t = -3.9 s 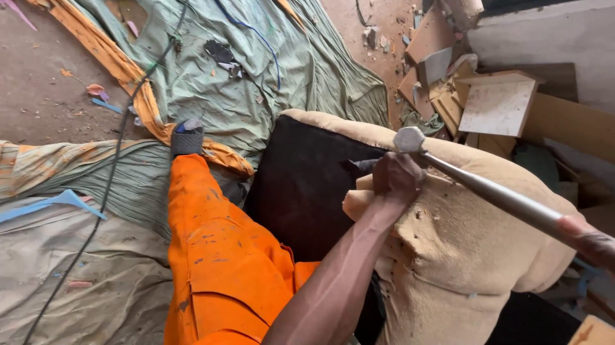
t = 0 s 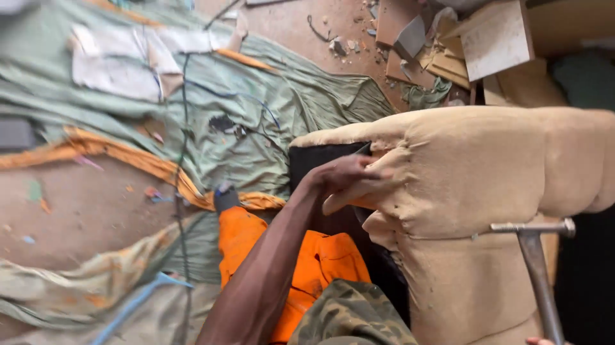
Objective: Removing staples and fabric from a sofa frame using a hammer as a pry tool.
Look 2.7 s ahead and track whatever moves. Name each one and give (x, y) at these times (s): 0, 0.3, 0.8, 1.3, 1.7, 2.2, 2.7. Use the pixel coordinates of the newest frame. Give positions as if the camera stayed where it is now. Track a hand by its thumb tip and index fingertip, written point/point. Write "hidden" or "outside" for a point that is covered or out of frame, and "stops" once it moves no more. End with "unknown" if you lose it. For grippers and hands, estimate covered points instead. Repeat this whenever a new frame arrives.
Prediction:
metal hammer: (536, 270) outside (502, 334) stops
beige upholstery fabric flap: (370, 187) (385, 197) (390, 214) (384, 190) (386, 185) (392, 197) (387, 188)
left hand: (385, 173)/(381, 180) (397, 202)/(392, 200) (412, 216)/(408, 219) (395, 187)/(384, 211) (395, 182)/(381, 211) (342, 189)/(317, 184) (395, 184)/(390, 186)
right hand: (475, 242)/(439, 234) (464, 211)/(474, 247) outside (574, 301)/(564, 295) (487, 193)/(512, 155) (392, 204)/(415, 164) (388, 209)/(412, 165)

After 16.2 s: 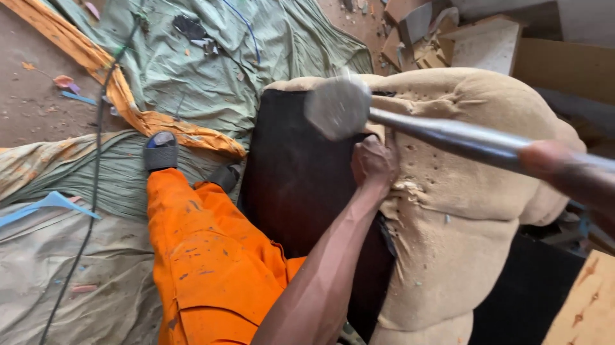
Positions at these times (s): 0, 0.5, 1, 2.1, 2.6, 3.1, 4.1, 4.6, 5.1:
metal hammer: (447, 137) (521, 260) hidden hidden outside outside outside hidden hidden
beige upholstery fabric flap: (386, 144) (378, 123) (422, 137) hidden hidden hidden hidden hidden hidden
left hand: (383, 149)/(391, 128) (380, 128)/(364, 151) (420, 123)/(402, 125) (542, 226)/(565, 196) (580, 225)/(577, 220) (551, 207)/(538, 209) (547, 230)/(570, 228) (556, 227)/(550, 225) (568, 232)/(565, 228)
right hand: (552, 152)/(524, 129) (544, 344)/(539, 317) unknown

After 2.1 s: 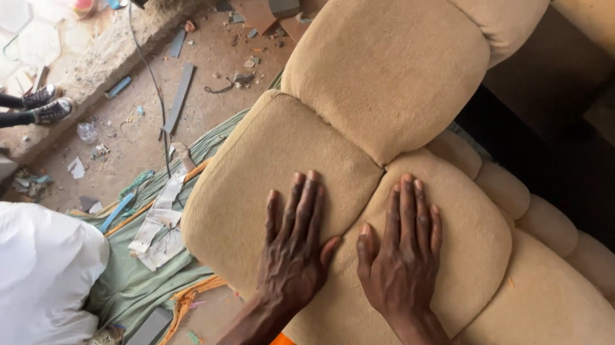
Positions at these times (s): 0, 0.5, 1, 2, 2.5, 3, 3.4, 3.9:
left hand: (341, 238)/(320, 189) (362, 199)/(380, 166) (358, 172)/(369, 171) (448, 130)/(481, 79) (476, 87)/(478, 83) (510, 61)/(511, 47) (514, 40)/(512, 36) outside/(464, 3)
right hand: (366, 227)/(397, 186) (376, 199)/(381, 161) (402, 173)/(412, 154) (424, 136)/(426, 121) (487, 88)/(486, 75) (549, 25)/(532, 33) (519, 34)/(538, 39) (463, 65)/(486, 53)

